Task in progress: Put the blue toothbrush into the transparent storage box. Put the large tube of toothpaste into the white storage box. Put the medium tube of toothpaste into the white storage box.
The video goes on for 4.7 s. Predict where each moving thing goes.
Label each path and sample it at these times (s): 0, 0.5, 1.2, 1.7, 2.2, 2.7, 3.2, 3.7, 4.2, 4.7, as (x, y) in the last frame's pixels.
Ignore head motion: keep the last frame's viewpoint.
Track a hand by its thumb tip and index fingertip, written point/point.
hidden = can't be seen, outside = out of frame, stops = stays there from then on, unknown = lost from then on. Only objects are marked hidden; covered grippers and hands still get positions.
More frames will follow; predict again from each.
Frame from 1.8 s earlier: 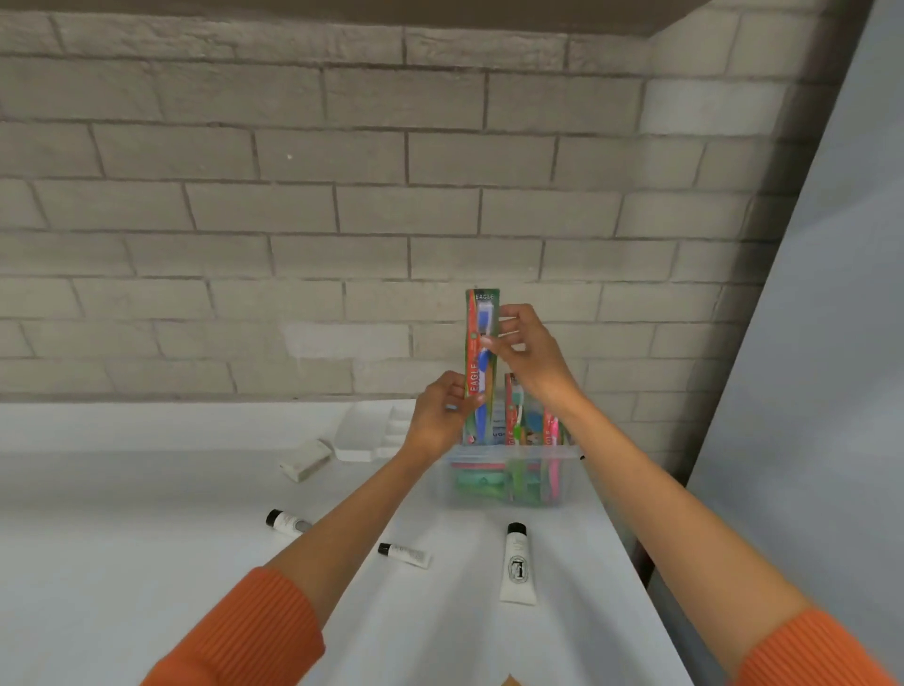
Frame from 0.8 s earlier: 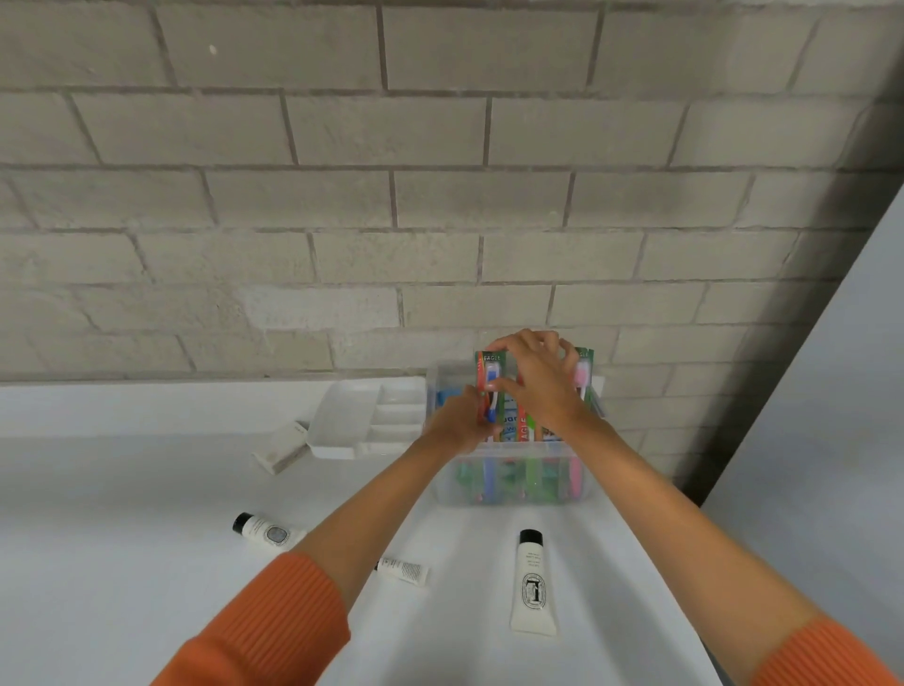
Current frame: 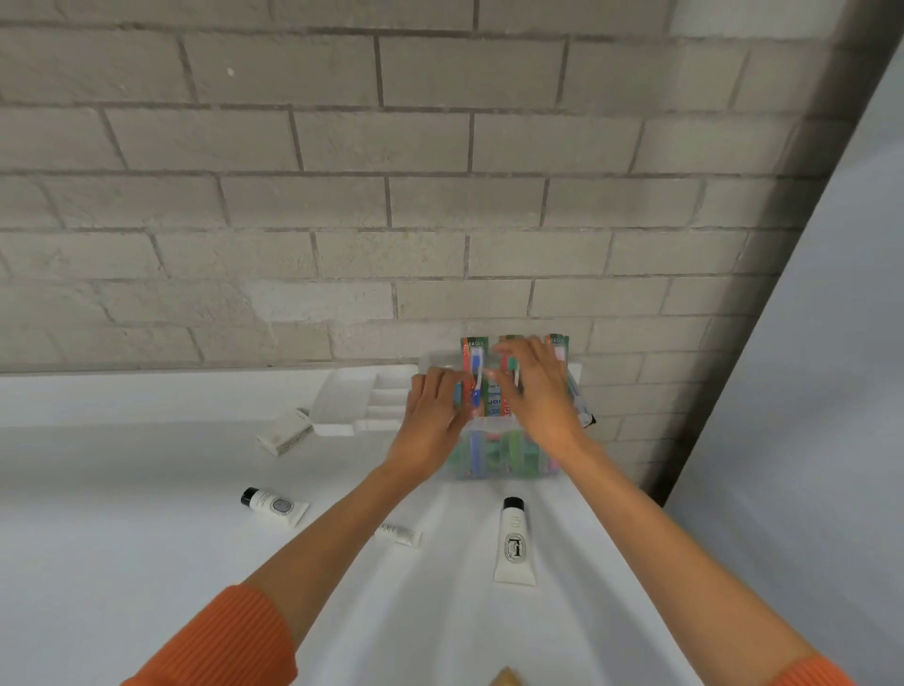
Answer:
large white toothpaste tube: (514, 542) (513, 542) (501, 524) (435, 429) (382, 344) (386, 355) stops
left hand: (472, 403)/(468, 374) (501, 500)/(512, 474) (479, 526)/(482, 505) (428, 452)/(421, 433) (387, 367)/(377, 355) (388, 371)/(381, 358) (387, 370)/(382, 361) (324, 364)/(319, 353) (227, 479)/(233, 471) (249, 505)/(264, 482)
right hand: (497, 368)/(495, 349) (515, 525)/(537, 513) (503, 532)/(521, 520) (439, 419)/(443, 406) (386, 330)/(385, 324) (384, 341)/(383, 335) (390, 339)/(390, 335) (363, 319)/(369, 309) (288, 477)/(286, 478) (276, 526)/(293, 503)

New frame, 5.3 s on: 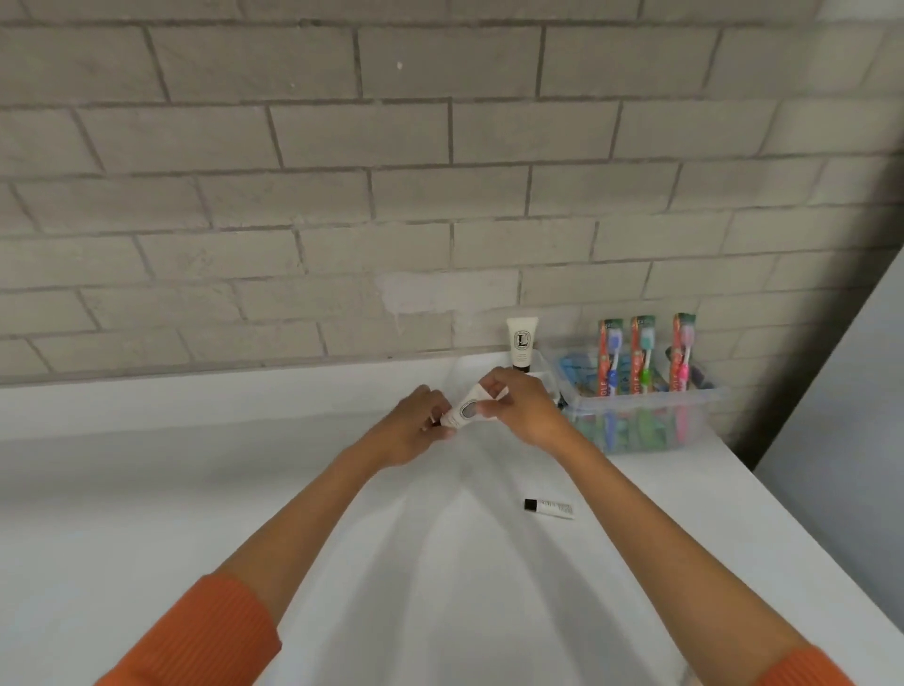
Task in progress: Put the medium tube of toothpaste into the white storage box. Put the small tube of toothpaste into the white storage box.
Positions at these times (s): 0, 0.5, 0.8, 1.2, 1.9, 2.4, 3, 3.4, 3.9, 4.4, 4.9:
medium white toothpaste tube: (468, 409) (522, 344) (527, 359) (531, 362) stops
small white toothpaste tube: (549, 508) (549, 508) (549, 508) (549, 508) (549, 508) (554, 510) (542, 423) (508, 360) (506, 364) stops
left hand: (452, 425)/(446, 414) (526, 368)/(512, 356) (531, 377)/(518, 371) (535, 373)/(520, 372) (538, 445)/(528, 437) (541, 513)/(537, 492) (524, 432)/(522, 425) (504, 374)/(498, 373) (509, 372)/(502, 372) stops
right hand: (472, 404)/(479, 390) (527, 335)/(527, 328) (530, 351)/(525, 342) (535, 353)/(530, 343) (566, 446)/(563, 444) (566, 527)/(562, 497) (546, 421)/(545, 415) (505, 349)/(507, 341) stops

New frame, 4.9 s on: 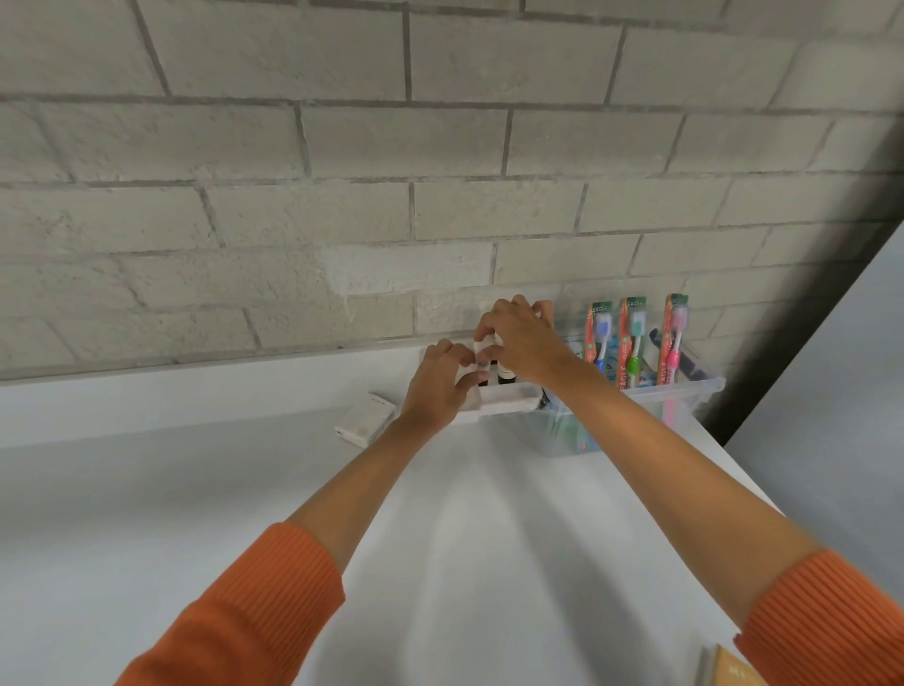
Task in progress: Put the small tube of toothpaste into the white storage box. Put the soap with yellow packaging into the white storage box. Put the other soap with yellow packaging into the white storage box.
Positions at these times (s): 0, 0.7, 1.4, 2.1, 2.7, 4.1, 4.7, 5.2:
soap in yellow packaging: (734, 672) (734, 672) outside (536, 497) (446, 363) (448, 383) stops
soap in yellow packaging with pale back: (364, 419) (364, 419) (364, 419) (364, 419) (364, 419) (372, 416) (372, 475) (462, 511)
left hand: (486, 371)/(474, 364) (624, 457)/(611, 420) outside/(738, 663) (535, 550)/(530, 466) (449, 393)/(437, 348) (382, 435)/(355, 410) (363, 466)/(351, 481) (444, 499)/(462, 528)
right hand: (478, 347)/(476, 331) (663, 479)/(666, 444) outside/(747, 658) (546, 540)/(551, 463) (510, 406)/(504, 391) (434, 499)/(426, 500) (429, 521)/(427, 485) (451, 564)/(474, 470)

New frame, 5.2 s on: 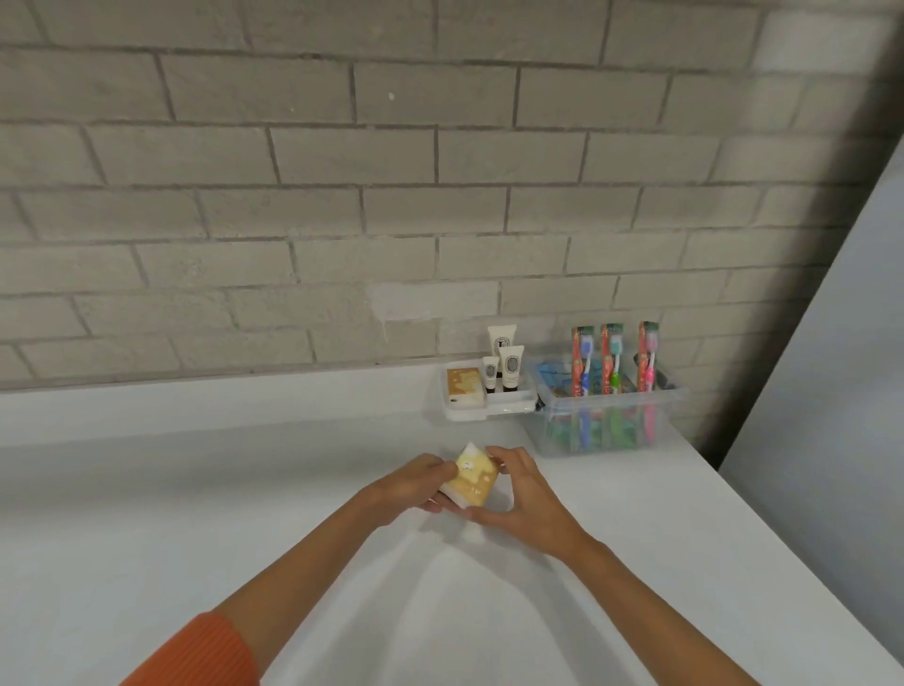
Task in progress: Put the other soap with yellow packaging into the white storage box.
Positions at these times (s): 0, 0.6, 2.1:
soap in yellow packaging with pale back: (470, 477) (478, 468) (461, 372)
left hand: (457, 467)/(470, 489) (467, 442)/(471, 461) (453, 363)/(451, 365)
right hand: (461, 511)/(480, 448) (485, 495)/(489, 449) (476, 379)/(484, 373)

